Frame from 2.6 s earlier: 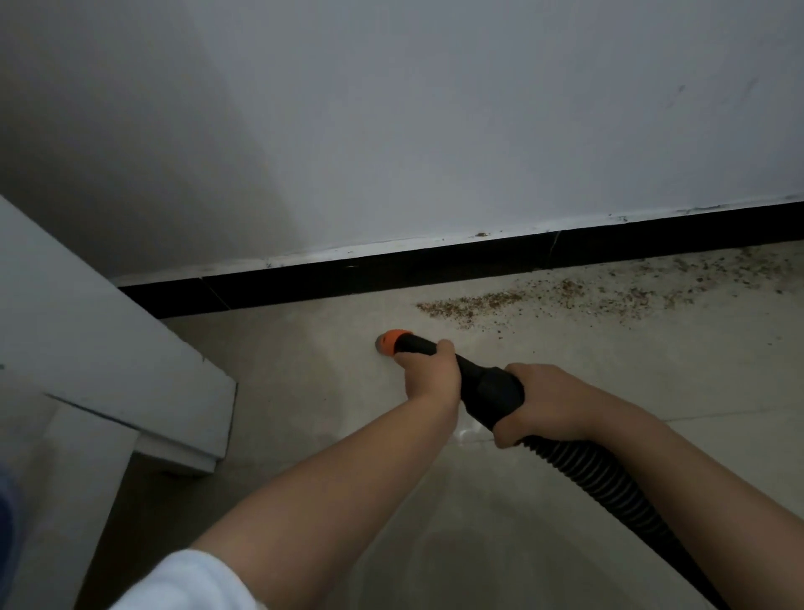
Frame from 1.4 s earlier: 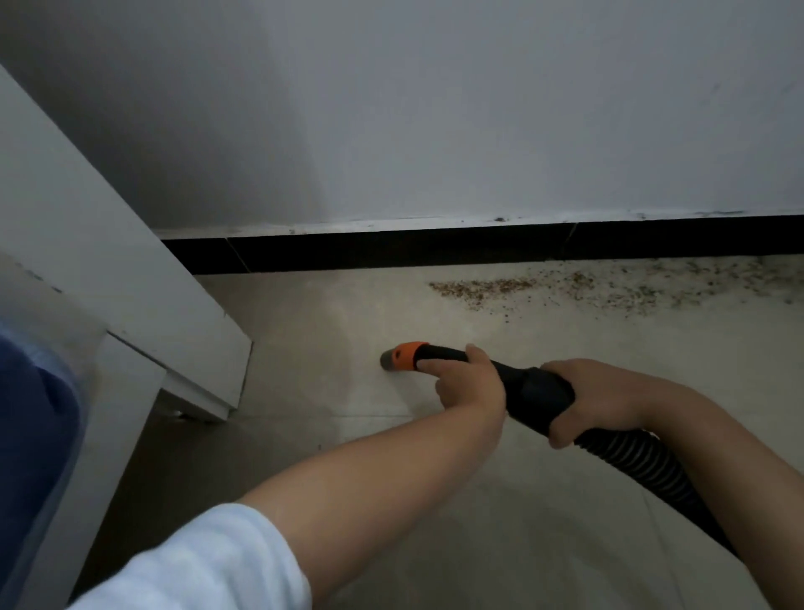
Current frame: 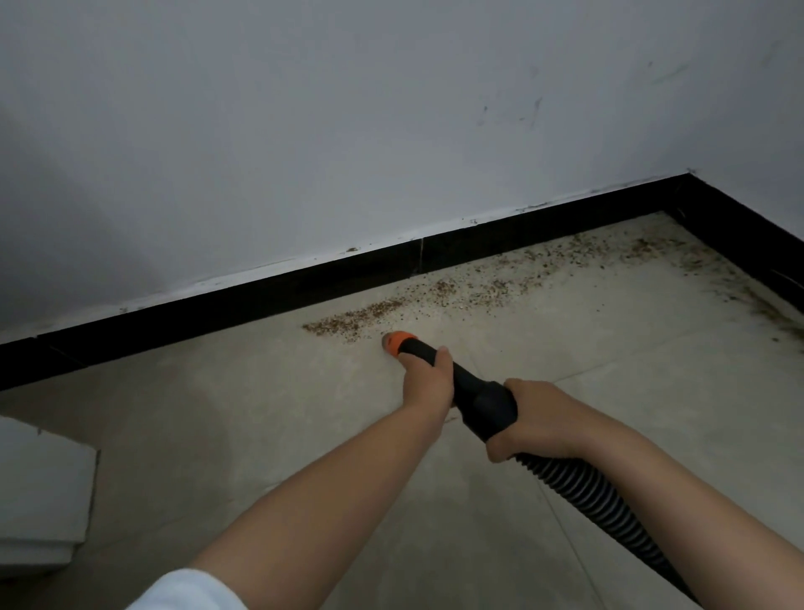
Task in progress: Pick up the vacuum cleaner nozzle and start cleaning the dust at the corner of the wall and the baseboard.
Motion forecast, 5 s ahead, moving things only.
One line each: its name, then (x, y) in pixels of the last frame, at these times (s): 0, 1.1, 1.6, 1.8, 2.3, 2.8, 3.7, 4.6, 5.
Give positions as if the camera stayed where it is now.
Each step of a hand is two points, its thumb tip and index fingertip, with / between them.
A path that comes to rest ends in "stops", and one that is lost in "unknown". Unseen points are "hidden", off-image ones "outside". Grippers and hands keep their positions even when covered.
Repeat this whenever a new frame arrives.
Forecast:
black vacuum hose nozzle with orange tip: (475, 397) (428, 414) (387, 387) (383, 377) (400, 398) (353, 371) (357, 369) (425, 383) (439, 374)
left hand: (439, 346)/(400, 352) (398, 356)/(359, 354) (365, 333)/(331, 329) (361, 323)/(327, 321) (366, 347)/(333, 349) (331, 325)/(303, 327) (325, 329)/(309, 342) (393, 336)/(377, 339) (407, 324)/(383, 326)
right hand: (481, 453)/(491, 416) (429, 468)/(446, 431) (379, 434)/(400, 402) (376, 420)/(394, 392) (400, 449)/(413, 412) (347, 417)/(363, 388) (358, 415)/(367, 389) (426, 431)/(443, 404) (440, 419)/(456, 391)

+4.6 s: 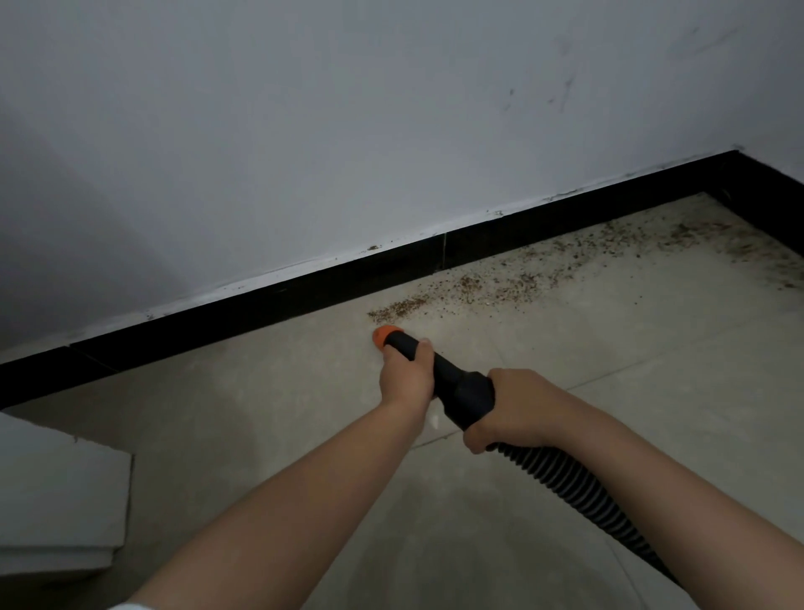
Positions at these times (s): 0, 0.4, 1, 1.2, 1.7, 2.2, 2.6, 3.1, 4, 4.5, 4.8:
black vacuum hose nozzle with orange tip: (456, 389) (470, 378) (437, 362) (479, 367) (479, 366) (463, 362) (542, 366) (498, 354) (527, 362) (511, 341) (502, 348)
left hand: (421, 339)/(403, 341) (435, 325)/(409, 327) (410, 313)/(395, 319) (446, 319)/(428, 324) (452, 311)/(430, 314) (435, 309)/(412, 309) (507, 311)/(478, 317) (474, 301)/(444, 299) (504, 308)/(465, 306) (487, 289)/(449, 283) (488, 292)/(450, 281)
right hand: (461, 441)/(477, 412) (475, 428)/(490, 398) (436, 410)/(453, 386) (482, 416)/(500, 389) (479, 413)/(499, 388) (463, 408)/(482, 381) (546, 414)/(563, 388) (499, 396)/(524, 371) (525, 407)/(546, 383) (495, 370)/(520, 352) (483, 377)/(505, 360)

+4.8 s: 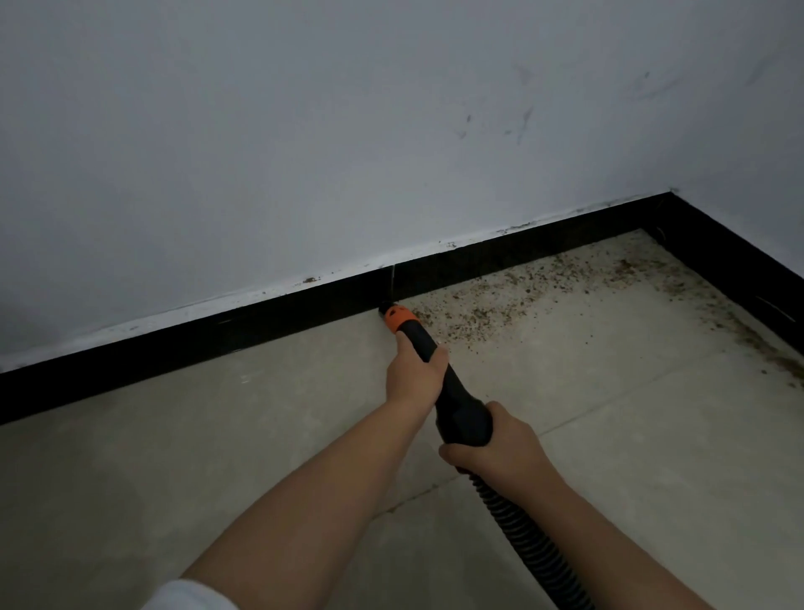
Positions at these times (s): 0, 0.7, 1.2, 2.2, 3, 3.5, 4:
black vacuum hose nozzle with orange tip: (457, 407) (420, 416) (407, 422) (318, 451) (537, 464) (513, 507) (531, 496)
left hand: (442, 340)/(399, 323) (412, 350)/(373, 331) (397, 356)/(361, 339) (291, 388)/(260, 380) (477, 396)/(444, 408) (443, 446)/(423, 459) (460, 434)/(428, 449)
right hand: (436, 448)/(461, 424) (398, 460)/(426, 444) (386, 467)/(414, 446) (297, 512)/(325, 469) (545, 541)/(553, 498) (536, 599)/(536, 541) (558, 579)/(552, 533)

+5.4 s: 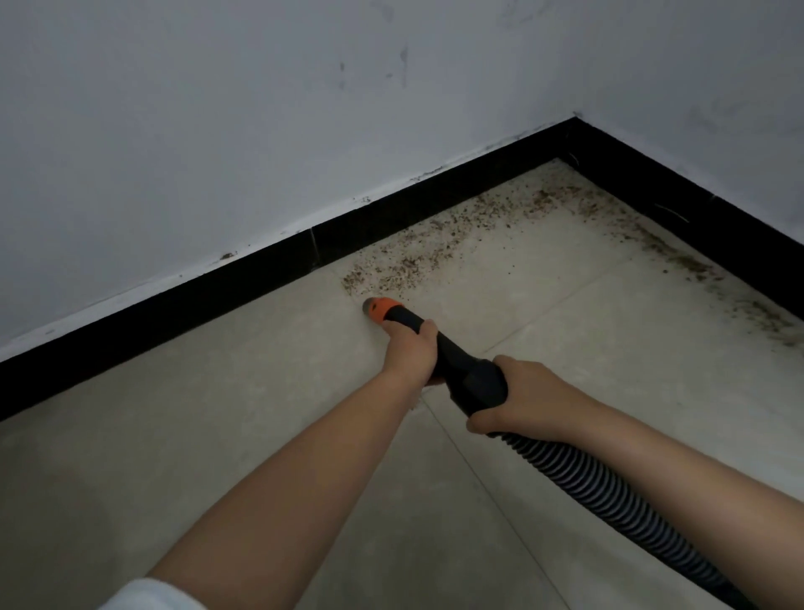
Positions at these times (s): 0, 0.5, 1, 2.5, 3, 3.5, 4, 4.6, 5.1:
black vacuum hose nozzle with orange tip: (466, 374) (455, 357) (442, 373) (412, 310) (413, 325) (411, 352) (411, 352) (342, 400) (346, 413)
left hand: (424, 319)/(380, 320) (422, 301)/(385, 297) (407, 315)/(373, 311) (391, 256)/(365, 253) (380, 276)/(349, 280) (359, 317)/(326, 345) (367, 328)/(339, 353) (295, 373)/(275, 394) (287, 397)/(266, 430)
right hand: (461, 424)/(475, 388) (450, 398)/(468, 369) (436, 418)/(457, 388) (397, 342)/(418, 326) (405, 363)/(420, 344) (425, 391)/(424, 371) (435, 393)/(430, 372) (359, 448)/(357, 417) (368, 457)/(361, 431)

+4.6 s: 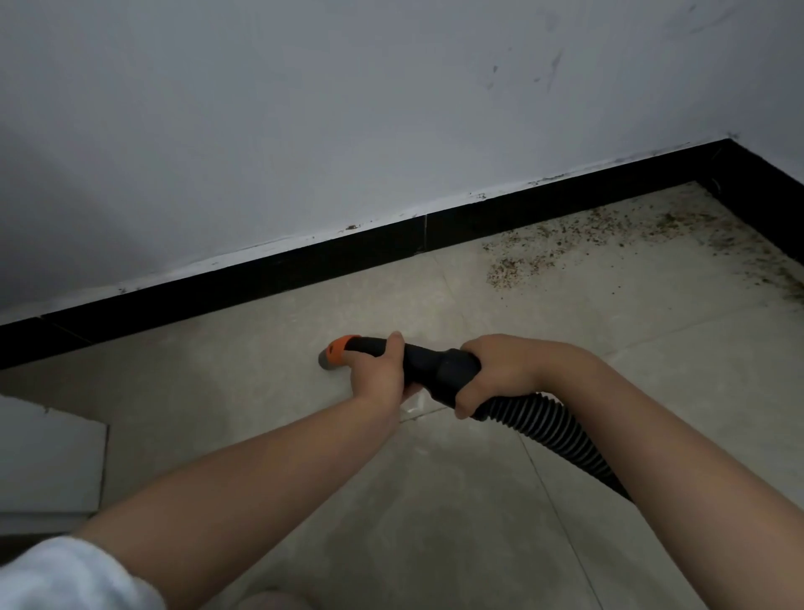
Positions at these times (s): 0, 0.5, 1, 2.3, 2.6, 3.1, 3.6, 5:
black vacuum hose nozzle with orange tip: (436, 370) (437, 381) (348, 367) (652, 381) (651, 369) (630, 356) (672, 386) (588, 381)
left hand: (399, 338)/(374, 352) (388, 356)/(361, 381) (320, 326)/(289, 327) (616, 323)/(576, 315) (624, 317)/(582, 312) (606, 304)/(570, 296) (626, 334)/(574, 331) (532, 331)/(501, 349)
right hand: (448, 412)/(451, 387) (458, 421)/(453, 398) (347, 414)/(356, 387) (648, 427)/(671, 400) (648, 414)/(667, 392) (628, 397)/(640, 375) (692, 438)/(686, 403) (611, 430)/(610, 402)

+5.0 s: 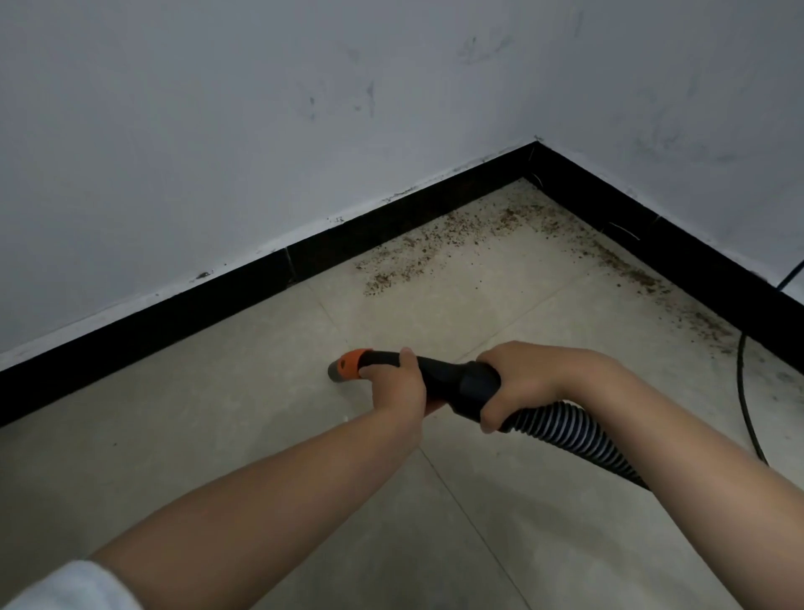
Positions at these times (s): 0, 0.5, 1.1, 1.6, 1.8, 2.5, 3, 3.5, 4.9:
black vacuum hose nozzle with orange tip: (455, 382) (464, 357) (430, 337) (407, 321) (407, 320) (422, 305) (455, 278) (484, 259) (358, 346)
left hand: (402, 346)/(383, 367) (429, 312)/(398, 315) (402, 292)/(378, 289) (385, 278)/(364, 273) (387, 275)/(368, 269) (409, 262)/(394, 256) (443, 239)/(428, 236) (472, 221)/(451, 220) (319, 307)/(287, 310)
right hand: (473, 428)/(471, 400) (464, 400)/(475, 376) (427, 370)/(446, 347) (398, 351)/(421, 329) (395, 346)/(419, 327) (405, 328)/(430, 314) (439, 301)/(461, 290) (471, 283)/(488, 274) (358, 386)/(366, 359)

